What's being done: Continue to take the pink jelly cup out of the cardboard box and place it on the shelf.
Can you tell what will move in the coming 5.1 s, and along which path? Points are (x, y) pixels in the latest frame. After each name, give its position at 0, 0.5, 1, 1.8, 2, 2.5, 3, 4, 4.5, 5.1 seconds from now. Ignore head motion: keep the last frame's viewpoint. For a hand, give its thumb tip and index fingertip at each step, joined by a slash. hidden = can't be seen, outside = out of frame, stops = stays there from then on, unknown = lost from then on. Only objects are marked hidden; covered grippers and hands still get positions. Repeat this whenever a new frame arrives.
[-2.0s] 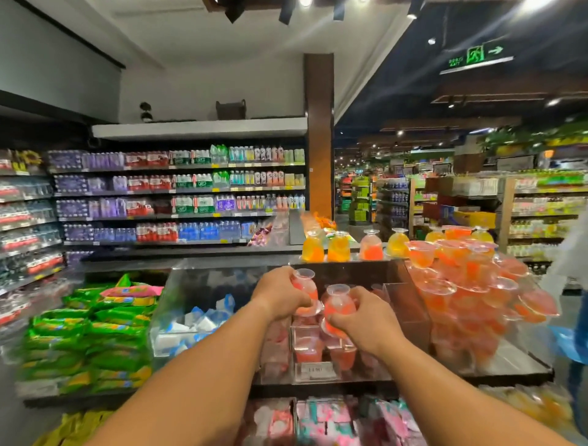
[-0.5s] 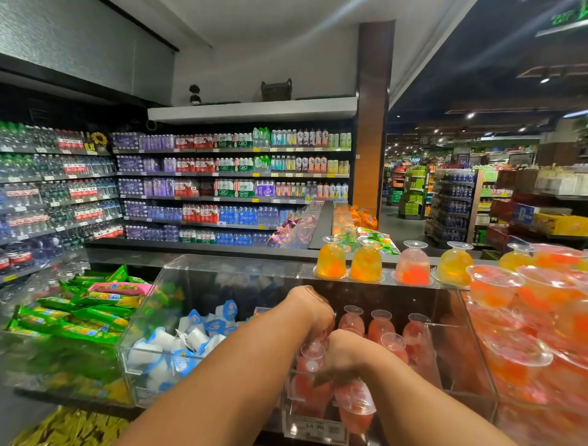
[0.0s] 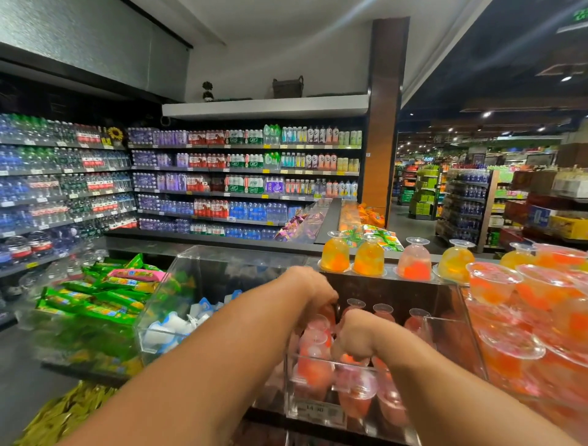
pink jelly cup: (321, 324) (315, 335) hidden hidden hidden hidden hidden hidden hidden hidden
pink jelly cup: (352, 359) (346, 382) hidden hidden hidden hidden hidden hidden hidden hidden
left hand: (302, 330)/(327, 303) (219, 352)/(228, 298) outside unknown
right hand: (333, 353)/(337, 342) (324, 352)/(333, 332) outside unknown

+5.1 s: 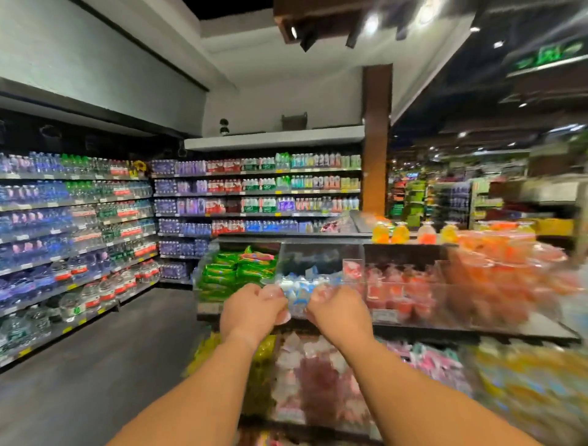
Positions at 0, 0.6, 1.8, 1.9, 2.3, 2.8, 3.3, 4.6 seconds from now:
pink jelly cup: (274, 299) (416, 279) (406, 270) (406, 270) (408, 268) (404, 273) (408, 277) (428, 280)
pink jelly cup: (321, 298) (461, 285) (426, 272) (427, 273) (429, 272) (428, 276) (421, 283) (449, 279)
left hand: (283, 297)/(269, 304) (426, 280)/(406, 278) (411, 276)/(398, 268) (412, 277)/(398, 269) (408, 273)/(400, 266) (409, 273)/(401, 272) (394, 282)/(392, 281) (300, 334)/(277, 338)
right hand: (313, 302)/(326, 305) (448, 286)/(460, 290) (419, 276)/(421, 268) (420, 276)/(422, 268) (424, 275)/(423, 268) (420, 277)/(415, 268) (420, 284)/(417, 277) (325, 338)/(329, 328)

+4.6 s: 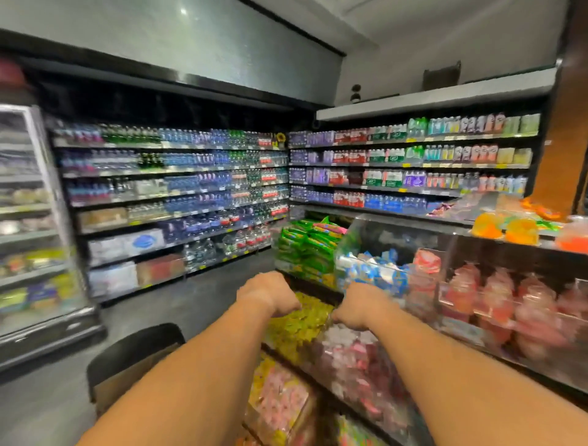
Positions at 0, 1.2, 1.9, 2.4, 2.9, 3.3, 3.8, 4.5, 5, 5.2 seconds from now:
pink jelly cup: hidden hidden (112, 410) (112, 410) (111, 417) (113, 393) (108, 326) (198, 239) (300, 255) (351, 257)
pink jelly cup: hidden (134, 405) (134, 405) (134, 405) (132, 403) (137, 377) (142, 309) (237, 244) (354, 267) (411, 277)
left hand: (298, 306)/(281, 302) (106, 361)/(99, 366) (124, 369)/(117, 372) (125, 400)/(117, 416) (115, 410)/(110, 418) (119, 388)/(120, 391) (110, 324)/(114, 331) (205, 238)/(210, 249) (314, 257)/(306, 271) (363, 259)/(356, 276)
right hand: (326, 318)/(343, 312) (126, 355)/(146, 342) (128, 363)/(141, 355) (129, 394)/(143, 389) (127, 401)/(134, 402) (130, 378)/(137, 377) (136, 315)/(139, 316) (230, 248)/(241, 250) (341, 275)/(355, 280) (392, 273)/(409, 282)

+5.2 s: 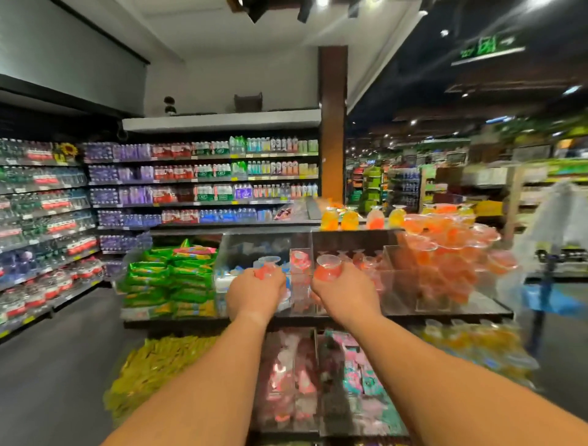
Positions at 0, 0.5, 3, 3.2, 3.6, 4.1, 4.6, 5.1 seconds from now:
pink jelly cup: (267, 271) (321, 255) (324, 242) (324, 241) (327, 243) (327, 243) hidden hidden
pink jelly cup: (327, 272) (376, 259) (343, 243) (345, 242) (346, 242) (346, 242) hidden hidden
left hand: (277, 269)/(276, 288) (328, 259)/(325, 268) (329, 249)/(323, 245) (331, 244)/(314, 238) (334, 237)/(324, 236) (265, 278)/(242, 276) outside outside
right hand: (315, 274)/(326, 277) (364, 263)/(379, 264) (334, 241)/(343, 247) (336, 241)/(349, 243) (342, 240)/(357, 238) (294, 274)/(315, 260) outside/(27, 394) outside

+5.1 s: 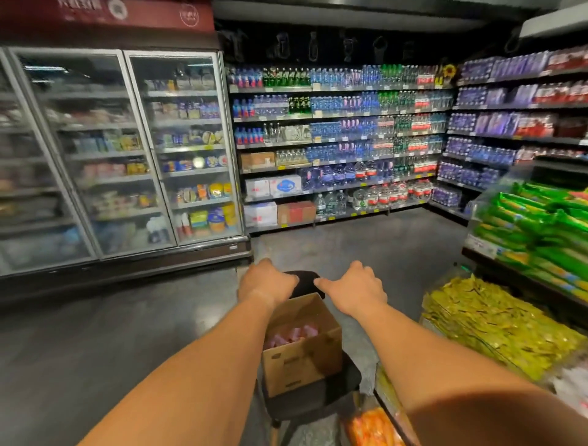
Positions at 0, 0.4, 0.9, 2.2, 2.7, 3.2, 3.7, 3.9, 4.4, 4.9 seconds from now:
pink jelly cup: hidden hidden hidden hidden hidden (298, 316) (324, 245) (371, 227) outside hidden
pink jelly cup: hidden hidden hidden hidden hidden (311, 312) (353, 248) (404, 232) outside hidden
left hand: (296, 275)/(274, 266) (288, 289)/(273, 284) (284, 305)/(277, 307) (307, 351)/(303, 354) (309, 345)/(306, 348) (303, 306)/(297, 311) (333, 255)/(329, 256) (384, 241)/(371, 236) outside unknown
right hand: (315, 276)/(351, 267) (308, 291)/(332, 282) (293, 305)/(310, 305) (317, 347)/(319, 351) (316, 345)/(318, 344) (309, 303)/(313, 300) (351, 251)/(358, 254) (401, 234)/(411, 237) outside unknown

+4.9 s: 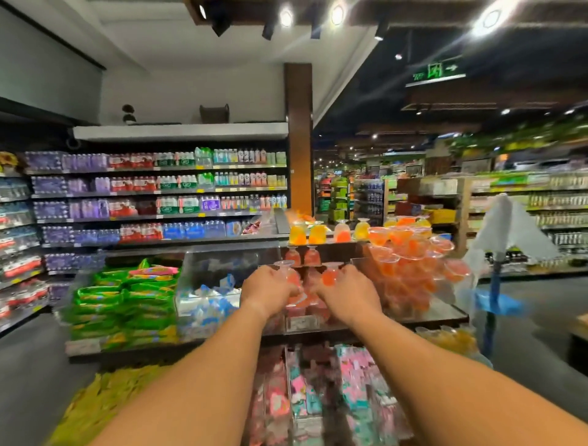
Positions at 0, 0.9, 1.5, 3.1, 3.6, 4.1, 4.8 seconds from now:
pink jelly cup: (288, 280) (325, 254) (329, 256) stops
pink jelly cup: (331, 276) (342, 248) (343, 253) (344, 252) hidden hidden (350, 256)
left hand: (302, 284)/(287, 284) (334, 257)/(321, 253) (331, 263)/(323, 257) (333, 259)/(326, 261) (327, 255)/(324, 256) (321, 252)/(326, 259) (334, 266)/(329, 261)
right hand: (319, 281)/(335, 281) (336, 250)/(347, 242) (342, 260)/(340, 251) (343, 261)/(348, 256) (344, 258)/(345, 259) (342, 254)/(343, 256) (355, 261)/(351, 255)

